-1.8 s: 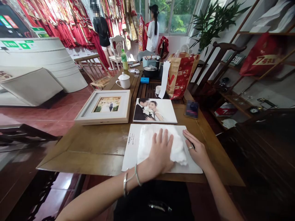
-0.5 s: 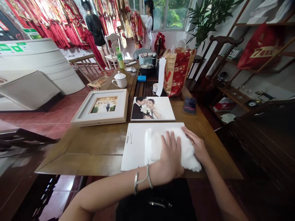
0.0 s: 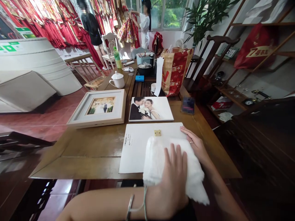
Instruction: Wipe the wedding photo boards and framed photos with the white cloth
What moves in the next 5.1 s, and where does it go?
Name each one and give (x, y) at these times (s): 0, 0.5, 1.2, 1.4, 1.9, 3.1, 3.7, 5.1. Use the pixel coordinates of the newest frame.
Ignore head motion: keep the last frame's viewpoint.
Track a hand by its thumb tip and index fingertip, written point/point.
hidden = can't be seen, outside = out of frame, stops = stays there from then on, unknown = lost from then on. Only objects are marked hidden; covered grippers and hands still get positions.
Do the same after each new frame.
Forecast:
white cloth: (172, 167) (171, 145) (171, 142) (175, 153) (166, 150) (165, 134) (168, 160) (158, 143)
left hand: (187, 189)/(187, 154) (186, 160)/(178, 132) (184, 159)/(179, 131) (191, 175)/(186, 142) (179, 163)/(177, 147) (178, 146)/(173, 124) (182, 180)/(179, 149) (170, 157)/(167, 130)

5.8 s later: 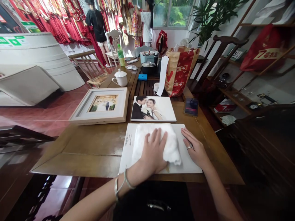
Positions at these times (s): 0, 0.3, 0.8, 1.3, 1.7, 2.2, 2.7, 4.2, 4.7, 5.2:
white cloth: (156, 144) (151, 146) (147, 176) (144, 143) (139, 177) (141, 136) (137, 173) (128, 148) (127, 150) (122, 149)
left hand: (165, 158)/(166, 133) (159, 163)/(162, 134) (156, 200)/(163, 159) (150, 155)/(154, 131) (136, 202)/(154, 160) (149, 145)/(152, 126) (137, 196)/(151, 157) (130, 163)/(140, 136) (127, 167)/(140, 140) (127, 162)/(135, 138)

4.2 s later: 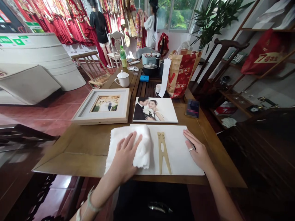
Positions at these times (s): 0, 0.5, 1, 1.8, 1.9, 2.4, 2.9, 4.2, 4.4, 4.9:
white cloth: (130, 149) (129, 151) (124, 150) (132, 138) (131, 149) (139, 147) (138, 173) (157, 143) (159, 138) (163, 163)
left hand: (132, 164)/(142, 137) (129, 167)/(141, 141) (129, 163)/(137, 139) (137, 149)/(145, 130) (133, 165)/(144, 139) (141, 162)/(151, 138) (139, 194)/(155, 156) (169, 154)/(169, 131) (171, 151)/(170, 128) (179, 187)/(177, 151)

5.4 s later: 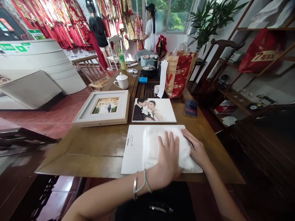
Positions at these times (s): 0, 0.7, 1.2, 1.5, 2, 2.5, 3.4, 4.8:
white cloth: (166, 148) (172, 138) (183, 181) (172, 145) (180, 183) (166, 139) (177, 166) (166, 138)
left hand: (181, 167)/(178, 138) (187, 151)/(183, 128) (204, 212)/(195, 166) (186, 161)/(180, 134) (196, 210)/(193, 168) (179, 153)/(176, 129) (193, 185)/(189, 153) (179, 151)/(174, 129)
right hand: (185, 140)/(180, 131) (191, 140)/(188, 127) (189, 138)/(182, 131) (187, 142)/(182, 131) (186, 139)/(180, 131) (184, 142)/(181, 130) (187, 138)/(181, 131) (185, 141)/(181, 131)

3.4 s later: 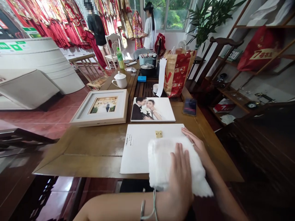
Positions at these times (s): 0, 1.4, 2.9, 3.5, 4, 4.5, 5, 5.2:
white cloth: (176, 165) (165, 138) (156, 172) (153, 135) (148, 178) (147, 140) (145, 158) (144, 136)
left hand: (192, 184)/(188, 152) (178, 150)/(173, 128) (171, 194)/(172, 158) (164, 145)/(165, 125) (158, 200)/(164, 161) (157, 151)/(159, 128) (153, 178)/(159, 145) (153, 146)/(156, 127)

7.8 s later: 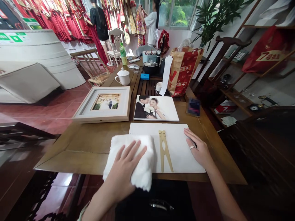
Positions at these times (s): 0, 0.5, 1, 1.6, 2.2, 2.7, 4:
white cloth: (130, 160) (130, 145) (127, 154) (126, 156) (138, 144) (139, 176) (150, 147)
left hand: (129, 178)/(147, 148) (133, 158)/(143, 134) (125, 170)/(143, 146) (129, 173)/(140, 145) (145, 157)/(150, 136) (146, 195)/(152, 161) (157, 161)/(162, 136)

